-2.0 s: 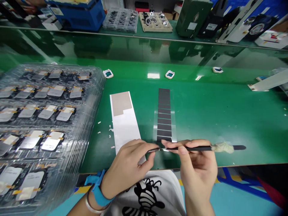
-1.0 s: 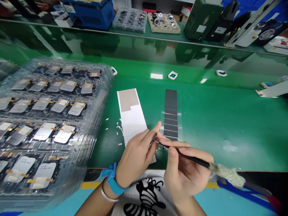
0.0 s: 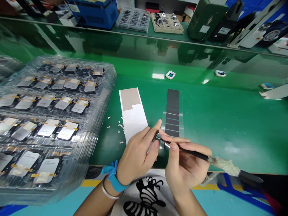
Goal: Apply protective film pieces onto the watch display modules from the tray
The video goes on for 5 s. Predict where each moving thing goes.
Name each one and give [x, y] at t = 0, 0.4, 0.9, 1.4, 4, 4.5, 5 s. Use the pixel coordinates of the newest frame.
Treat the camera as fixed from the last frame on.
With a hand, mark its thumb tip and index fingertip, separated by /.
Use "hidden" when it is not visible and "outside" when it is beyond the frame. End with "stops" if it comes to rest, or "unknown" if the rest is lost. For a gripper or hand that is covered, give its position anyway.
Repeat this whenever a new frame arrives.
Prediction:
black tweezers with wrapped grip: [206, 158] [207, 160] [204, 161] [206, 160] hidden hidden [207, 136]
left hand: [158, 140]/[163, 120] [156, 139]/[163, 121] [156, 141]/[163, 121] [156, 138]/[163, 122] outside outside outside

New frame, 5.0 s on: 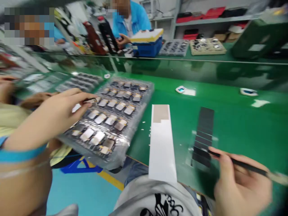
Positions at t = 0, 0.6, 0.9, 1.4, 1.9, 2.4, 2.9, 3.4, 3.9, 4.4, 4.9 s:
black tweezers with wrapped grip: [252, 169] [236, 175] [235, 175] [236, 173] [233, 173] [233, 173] [241, 174] [256, 183] [235, 169] [232, 169] [233, 172]
watch display module: [89, 101] [192, 171] [194, 171] [194, 171] [193, 170] [193, 170] [193, 162] [182, 148] [180, 143] stops
left hand: [96, 109]/[97, 104] [190, 176]/[192, 179] [189, 177]/[192, 178] [189, 176]/[191, 176] [188, 175]/[192, 176] [188, 175]/[191, 175] [185, 164]/[186, 167] [181, 149]/[186, 145] [183, 148]/[189, 134] [181, 147]/[188, 133] [179, 146]/[188, 133]
right hand: [221, 156]/[234, 159] [208, 168]/[210, 167] [209, 169]/[210, 168] [210, 166]/[213, 167] [207, 167]/[209, 166] [208, 167]/[211, 167] [228, 167]/[230, 171] [216, 162]/[223, 167] [200, 152]/[207, 155] [198, 151]/[205, 154] [199, 154]/[207, 156]

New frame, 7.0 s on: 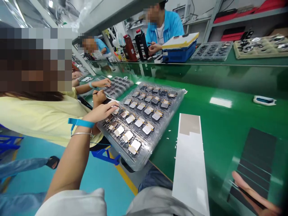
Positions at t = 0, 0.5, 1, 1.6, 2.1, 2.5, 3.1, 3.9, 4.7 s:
black tweezers with wrapped grip: hidden [262, 206] [261, 207] outside outside outside hidden outside outside
watch display module: [115, 110] hidden hidden [133, 114] hidden hidden hidden hidden hidden
watch display module: [125, 113] [123, 113] [118, 114] outside [233, 214] [232, 212] [219, 185] [218, 170] [216, 169]
left hand: [118, 107]/[118, 107] [124, 115]/[127, 114] [120, 117]/[119, 113] [219, 215]/outside [229, 211]/outside [229, 210]/[234, 215] [217, 186]/[223, 192] [218, 176]/[232, 158] [215, 171]/[230, 157]

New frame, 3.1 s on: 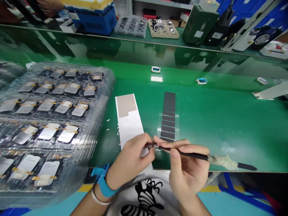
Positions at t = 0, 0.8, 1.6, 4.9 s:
black tweezers with wrapped grip: [205, 157] [192, 157] [189, 154] [198, 138]
watch display module: [151, 145] [147, 135] [147, 135] [4, 131]
watch display module: [25, 134] [25, 134] [25, 134] [158, 182]
left hand: [151, 146]/[154, 148] [149, 139]/[155, 120] [147, 137]/[154, 120] [123, 203]/[130, 198]
right hand: [174, 149]/[183, 151] [162, 142]/[170, 145] [161, 141]/[170, 144] [180, 140]/[183, 138]

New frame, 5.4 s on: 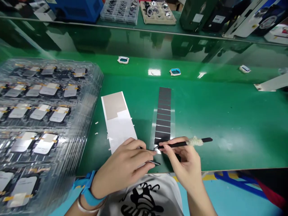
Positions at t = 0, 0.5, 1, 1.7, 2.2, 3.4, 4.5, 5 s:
black tweezers with wrapped grip: [184, 143] [184, 143] [190, 141] [183, 142] [180, 150] [178, 155] [178, 156] [175, 154]
watch display module: [153, 162] [152, 161] [143, 150] [136, 134] [136, 134] [137, 134] [137, 135] outside
left hand: [153, 161]/[154, 161] [152, 160]/[155, 158] [142, 150]/[143, 153] [137, 136]/[137, 136] [138, 138]/[145, 123] [135, 138]/[144, 121] [137, 137]/[145, 119] outside
right hand: [166, 148]/[169, 147] [166, 147]/[168, 145] [179, 139]/[182, 141] [156, 137]/[163, 139] [150, 141]/[156, 143] [149, 144]/[156, 146] [149, 144]/[157, 146] unknown

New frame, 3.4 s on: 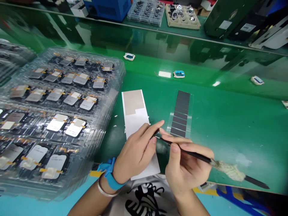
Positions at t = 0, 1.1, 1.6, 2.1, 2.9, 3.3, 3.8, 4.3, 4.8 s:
black tweezers with wrapped grip: [209, 161] [209, 162] [202, 159] [196, 157] [228, 151] [202, 154] [202, 153] [205, 150] [239, 163]
watch display module: [156, 133] [155, 134] [12, 122] [33, 123] stops
watch display module: [57, 122] [57, 122] [57, 122] [57, 122] [145, 191] [164, 163] [165, 163] [159, 147] [164, 140]
left hand: [155, 136]/[165, 122] [157, 136]/[166, 120] [11, 129]/[23, 120] [45, 123]/[54, 112] [132, 185]/[138, 185] [166, 165]/[167, 166] [165, 163]/[169, 166] [159, 149]/[162, 150] [165, 141]/[158, 148]

